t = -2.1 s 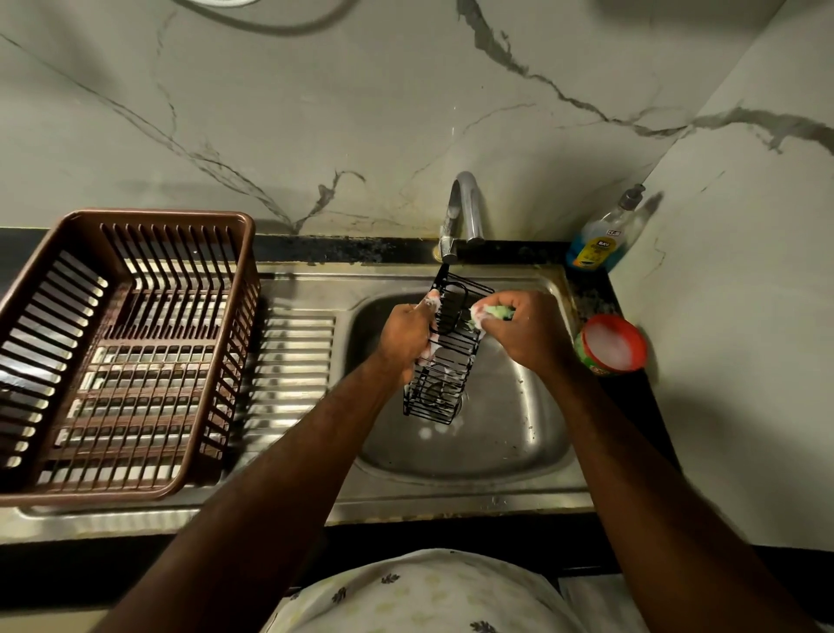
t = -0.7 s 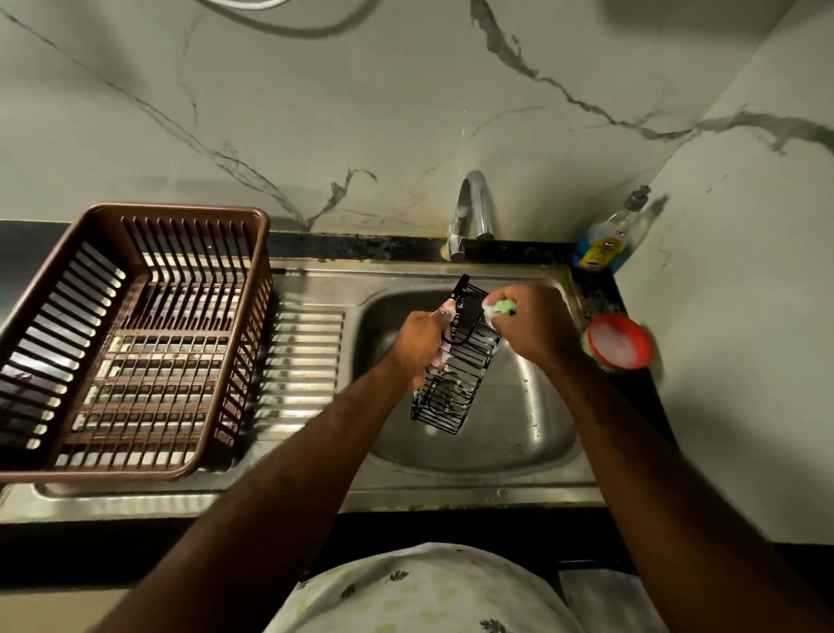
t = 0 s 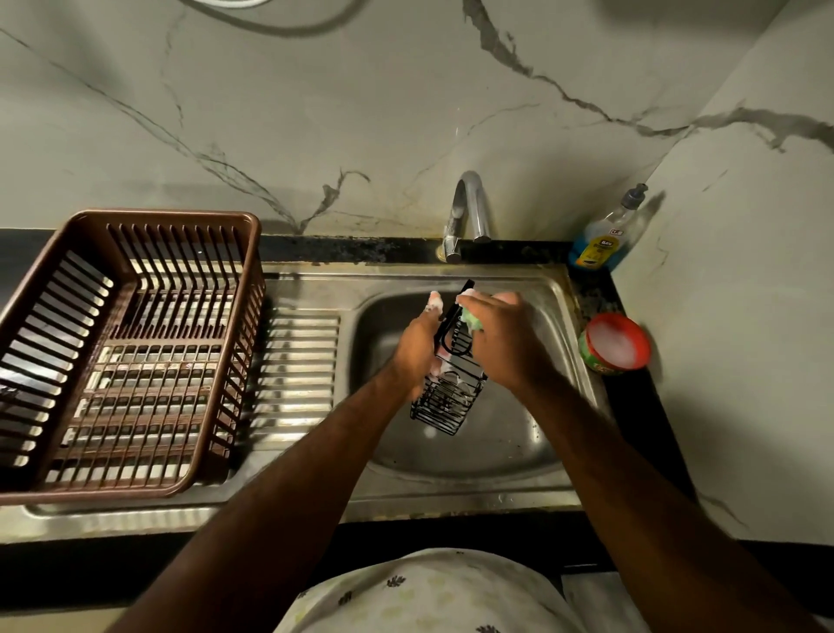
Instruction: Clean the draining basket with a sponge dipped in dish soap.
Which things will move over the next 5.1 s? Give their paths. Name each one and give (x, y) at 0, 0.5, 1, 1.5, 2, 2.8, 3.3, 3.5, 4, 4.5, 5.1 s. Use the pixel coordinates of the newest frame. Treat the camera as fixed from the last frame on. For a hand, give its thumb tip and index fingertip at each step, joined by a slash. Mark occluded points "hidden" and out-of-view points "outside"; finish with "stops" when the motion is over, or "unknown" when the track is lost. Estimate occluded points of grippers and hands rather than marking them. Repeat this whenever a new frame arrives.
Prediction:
black wire draining basket: (453, 365) (444, 357) (446, 365) (461, 362) (456, 341) (445, 335) (443, 333) (447, 336) (450, 325) (453, 351) (449, 350)
green sponge: (470, 317) (471, 331) (461, 340) (472, 294) (504, 287) (477, 286) (475, 284) (467, 274) (464, 269) (460, 293) (467, 288)
left hand: (433, 299)/(453, 341) (436, 304)/(446, 340) (423, 295)/(449, 340) (422, 291)/(459, 341) (448, 309)/(447, 341) (434, 300)/(438, 332) (428, 299)/(425, 334) (435, 297)/(432, 332) (436, 303)/(443, 335) (422, 274)/(438, 300) (420, 274)/(432, 300)
right hand: (488, 326)/(467, 293) (486, 336)/(469, 306) (460, 347)/(440, 335) (483, 304)/(464, 280) (508, 285)/(500, 278) (479, 289)/(470, 275) (477, 285)/(466, 272) (466, 274)/(458, 259) (459, 272)/(454, 263) (452, 296)/(445, 290) (459, 296)/(454, 286)

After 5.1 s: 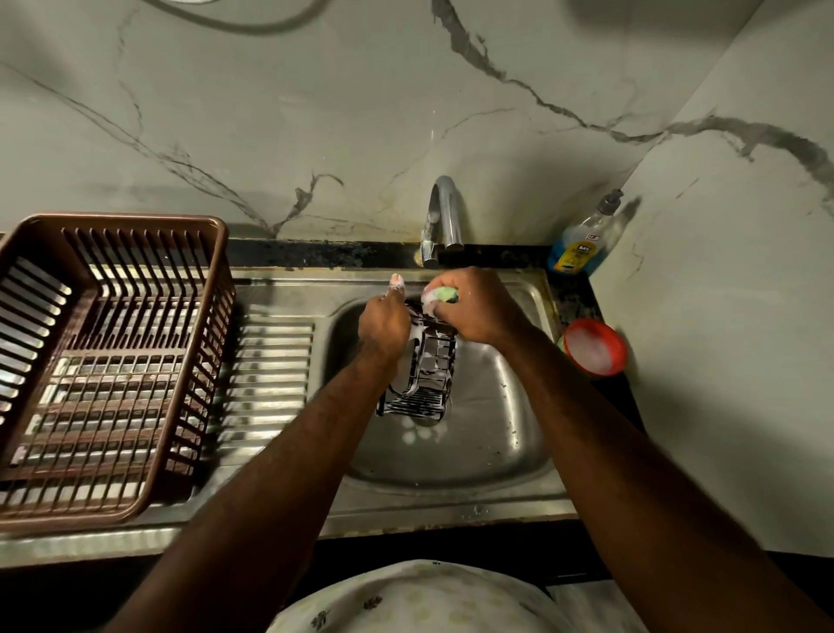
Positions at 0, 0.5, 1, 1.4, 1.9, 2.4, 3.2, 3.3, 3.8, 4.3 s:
black wire draining basket: (422, 360) (425, 367) (425, 366) (426, 354) (437, 354) (452, 351) (459, 359) (460, 360) (454, 368) (448, 384)
green sponge: (440, 296) (447, 305) (422, 304) (491, 290) (503, 324) (512, 351) (507, 322) (508, 322) (528, 308) (431, 285)
left hand: (392, 282)/(405, 309) (393, 290)/(406, 311) (391, 287)/(402, 308) (353, 307)/(367, 316) (353, 348)/(363, 355) (382, 341)/(404, 352) (420, 354)/(421, 363) (428, 360)/(426, 368) (430, 358)/(421, 377) (434, 365)/(400, 359)
right hand: (432, 305)/(427, 295) (435, 315)/(431, 301) (432, 306)/(409, 284) (500, 304)/(498, 272) (486, 381)/(467, 380) (514, 344)/(504, 349) (508, 336)/(509, 347) (507, 335)/(513, 348) (532, 326)/(532, 315) (454, 298)/(439, 269)

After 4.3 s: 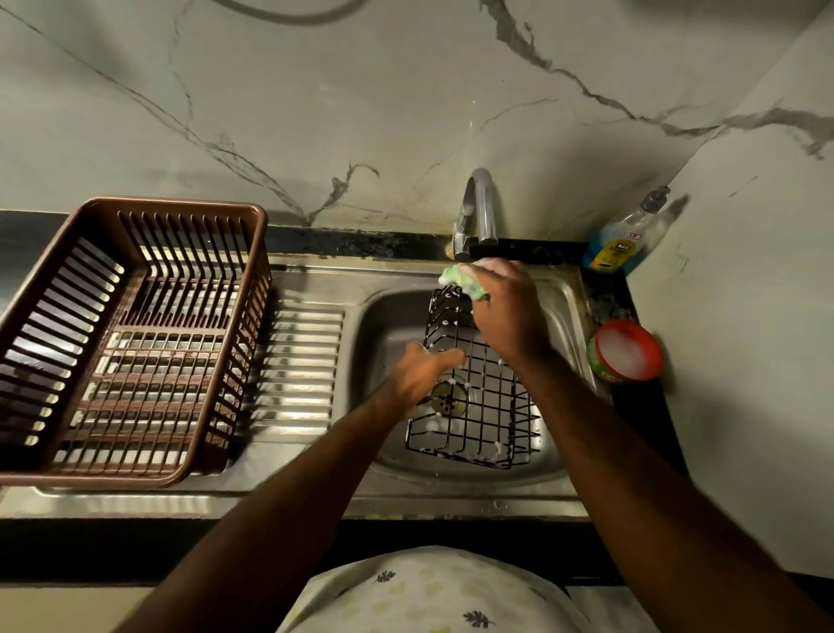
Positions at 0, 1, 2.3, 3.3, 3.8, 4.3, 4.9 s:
black wire draining basket: (474, 378) (467, 360) (469, 355) (464, 357) (454, 353) (423, 327) (460, 365)
green sponge: (463, 279) (466, 340) (495, 278) (483, 265) (477, 259) (447, 334) (495, 277)
left hand: (462, 359)/(428, 351) (467, 339)/(442, 346) (455, 337)/(443, 344) (453, 340)/(448, 352) (441, 330)/(446, 336) (418, 317)/(422, 321) (448, 342)/(446, 351)
right hand: (486, 294)/(472, 263) (470, 360)/(467, 345) (529, 290)/(518, 268) (490, 280)/(491, 248) (495, 283)/(488, 246) (466, 360)/(448, 329) (500, 296)/(503, 260)

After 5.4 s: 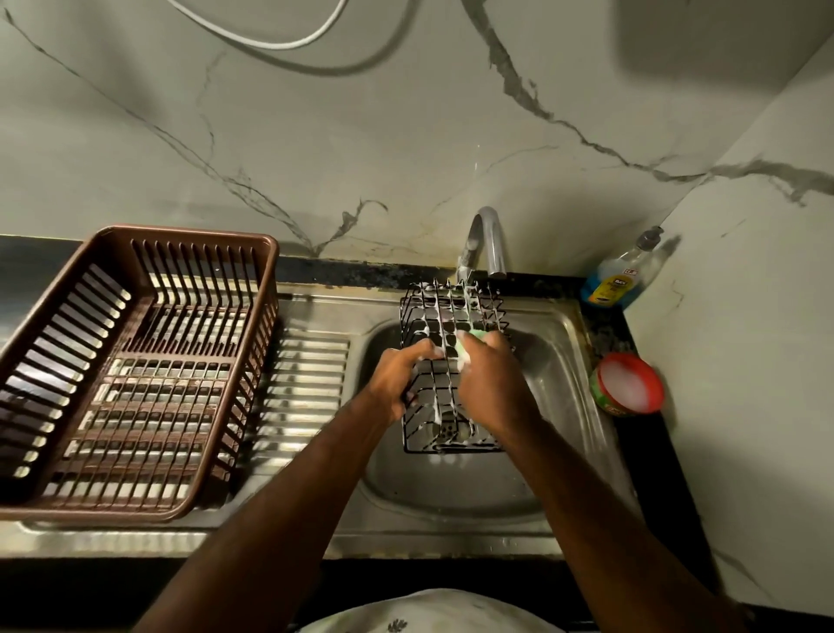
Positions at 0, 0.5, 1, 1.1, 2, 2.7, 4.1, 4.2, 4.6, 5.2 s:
black wire draining basket: (450, 367) (455, 360) (475, 383) (474, 378) (476, 384) (477, 400) (464, 373) (461, 380) (477, 400) (497, 395)
green sponge: (468, 343) (515, 367) (521, 306) (499, 334) (521, 392) (534, 455) (611, 401) (558, 384) (459, 361) (446, 411)
left hand: (446, 354)/(445, 361) (444, 361)/(441, 365) (468, 379)/(443, 375) (462, 375)/(453, 379) (479, 400)/(427, 363) (451, 442)/(461, 395) (420, 391)/(427, 394) (422, 397)/(428, 400) (429, 385)/(459, 399) (421, 370)/(478, 393)
right hand: (473, 366)/(466, 322) (519, 379)/(524, 346) (527, 318)/(532, 283) (512, 348)/(511, 314) (524, 392)/(519, 370) (558, 369)/(539, 386) (601, 412)/(623, 393) (561, 395)/(565, 378) (471, 377)/(464, 363) (441, 407)/(438, 409)

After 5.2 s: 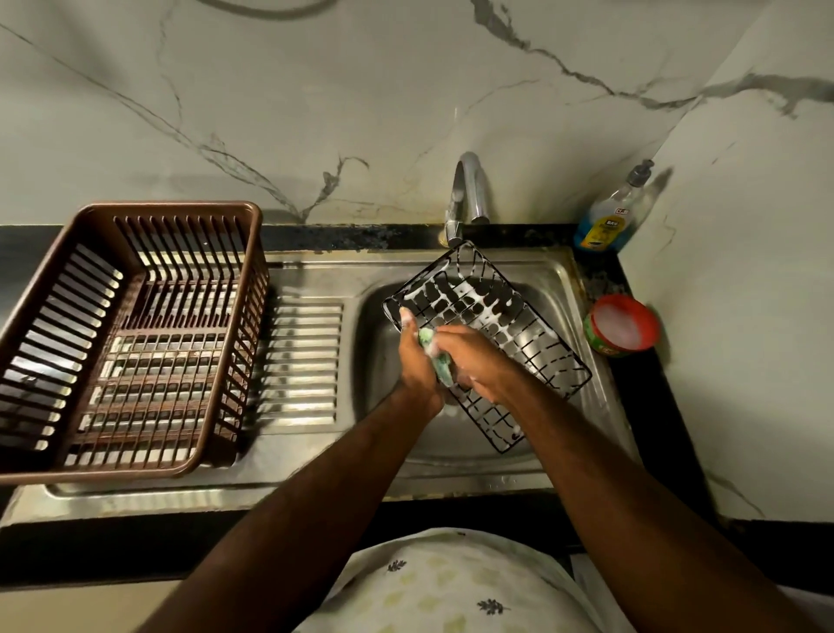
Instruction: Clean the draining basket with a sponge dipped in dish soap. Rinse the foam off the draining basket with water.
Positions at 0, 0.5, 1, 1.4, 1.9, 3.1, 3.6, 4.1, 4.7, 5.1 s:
black wire draining basket: (489, 339) (465, 341) (472, 358) (481, 351) (473, 344) (449, 343) (456, 341) (449, 345) stops
green sponge: (437, 356) (465, 352) (590, 306) (624, 291) (603, 310) (594, 297) (594, 297) (594, 297) hidden hidden
left hand: (412, 321)/(469, 338) (417, 306)/(422, 327) (452, 322)/(423, 343) (462, 308)/(434, 333) (450, 317)/(426, 331) (427, 316)/(410, 331) (431, 316)/(415, 324) (423, 324)/(412, 329) (410, 313)/(414, 322) (409, 296)/(421, 318)
right hand: (434, 354)/(430, 356) (468, 353)/(464, 349) (607, 314)/(603, 304) (621, 302)/(629, 297) (607, 325)/(616, 316) (461, 258)/(465, 233) (459, 264)/(444, 230) (454, 270)/(445, 265) (453, 265)/(440, 257) (444, 272)/(430, 273)

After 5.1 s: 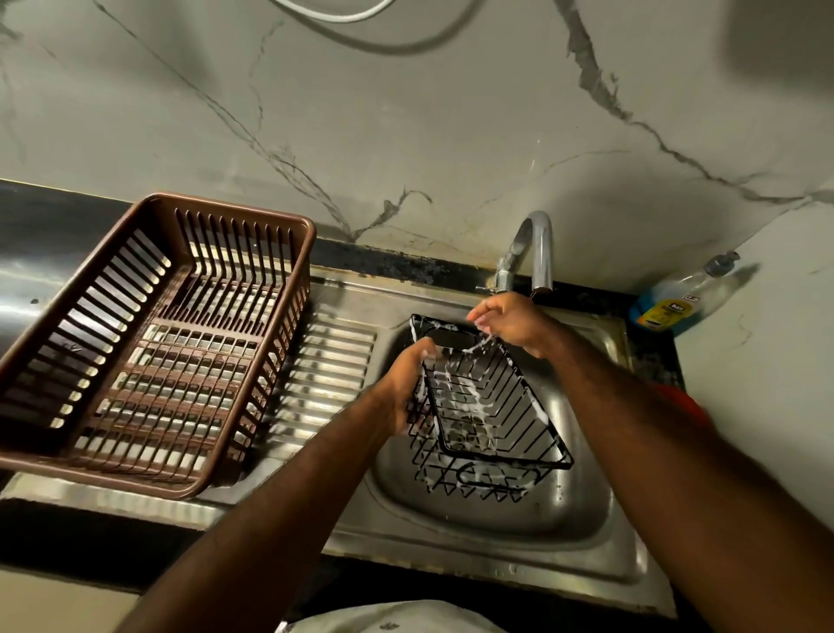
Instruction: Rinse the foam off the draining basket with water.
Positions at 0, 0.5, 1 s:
right hand: (488, 326)/(473, 325) (507, 328)/(499, 320) (496, 333)/(501, 330)

